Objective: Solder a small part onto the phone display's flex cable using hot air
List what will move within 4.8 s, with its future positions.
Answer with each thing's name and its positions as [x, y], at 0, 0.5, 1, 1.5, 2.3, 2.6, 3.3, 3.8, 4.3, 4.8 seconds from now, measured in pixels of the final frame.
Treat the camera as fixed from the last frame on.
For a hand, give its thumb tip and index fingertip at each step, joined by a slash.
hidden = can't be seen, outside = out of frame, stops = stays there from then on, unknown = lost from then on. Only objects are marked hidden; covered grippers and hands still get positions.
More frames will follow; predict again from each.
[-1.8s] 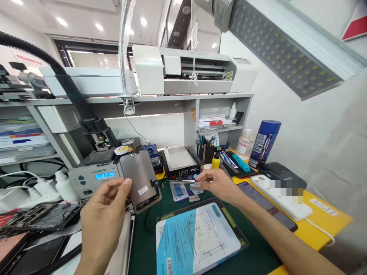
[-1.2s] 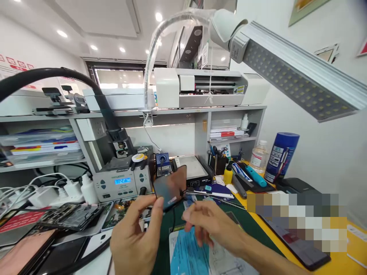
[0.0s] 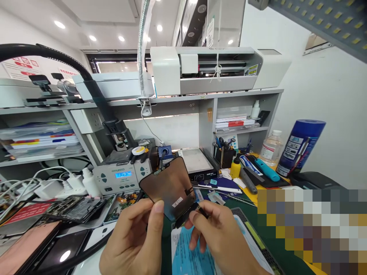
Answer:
phone display with flex cable: [169, 189] [166, 189] [163, 189] [160, 187] [167, 194] [180, 206] [186, 224] [181, 243] [176, 252] [180, 228]
left hand: [158, 203]/[150, 204] [155, 199]/[147, 200] [154, 199]/[145, 200] [148, 196]/[140, 195] [147, 187]/[148, 191] [159, 193]/[160, 196] [174, 206]/[177, 193] [178, 221]/[180, 204] [179, 213]/[182, 202] [191, 229]/[177, 192]
right hand: [186, 210]/[190, 226] [184, 212]/[191, 233] [183, 214]/[189, 233] [184, 213]/[190, 234] [213, 211]/[202, 204] [210, 220]/[196, 234] [197, 216]/[194, 214] [202, 234]/[192, 211] [200, 214]/[199, 219] [201, 203]/[202, 208]

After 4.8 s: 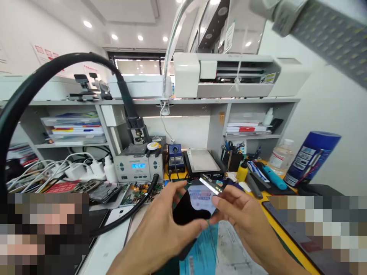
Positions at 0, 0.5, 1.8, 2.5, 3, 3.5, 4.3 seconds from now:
phone display with flex cable: [192, 214] [201, 200] [186, 233] [188, 249] [184, 252] [172, 254] [166, 254]
left hand: [202, 216]/[189, 185] [191, 207]/[193, 180] [174, 251]/[192, 211] [177, 267]/[194, 233] [168, 272]/[192, 232] [152, 270]/[186, 233] [148, 271]/[174, 229]
right hand: [212, 195]/[212, 200] [229, 193]/[219, 198] [209, 216]/[217, 229] [216, 211]/[219, 223] [219, 202]/[223, 214] [217, 213]/[218, 223] [214, 212]/[214, 221]

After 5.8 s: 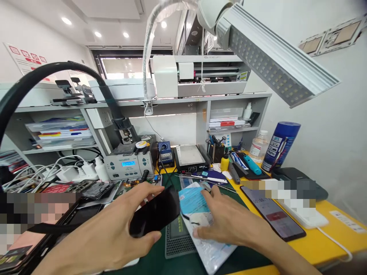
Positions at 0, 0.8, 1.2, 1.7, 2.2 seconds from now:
phone display with flex cable: hidden [176, 231] [177, 226] [168, 226] [167, 229]
flat blue and white box: [206, 225] [204, 229] [202, 227] [200, 224] [195, 206]
right hand: [198, 234]/[204, 194] [206, 201]/[201, 193] [207, 206]/[202, 184] [206, 208]/[202, 185] [195, 203]/[191, 201]

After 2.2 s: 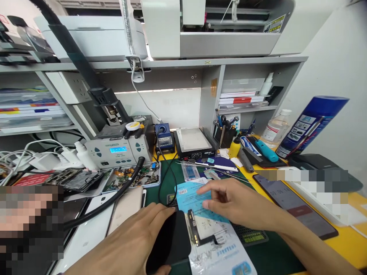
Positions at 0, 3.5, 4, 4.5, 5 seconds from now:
phone display with flex cable: [170, 242] hidden [160, 247] stops
small round tin of yellow flux: [133, 129] [133, 129] [133, 129] [133, 129] [147, 133]
round metal flux tin lid: [132, 126] [132, 126] [132, 126] [132, 126] [148, 130]
right hand: [204, 201]/[198, 196] [200, 206]/[229, 220] [209, 183]/[218, 195] [234, 131]/[236, 155] [223, 152]/[236, 169]

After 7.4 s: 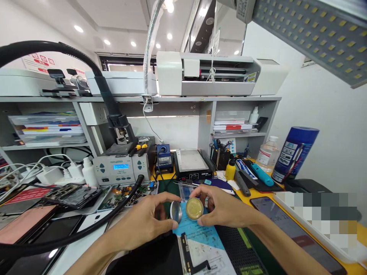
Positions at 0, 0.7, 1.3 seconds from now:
round metal flux tin lid: [175, 213] [173, 213] [164, 197]
left hand: [179, 223]/[179, 201] [174, 222]/[175, 202] [169, 200]/[168, 194]

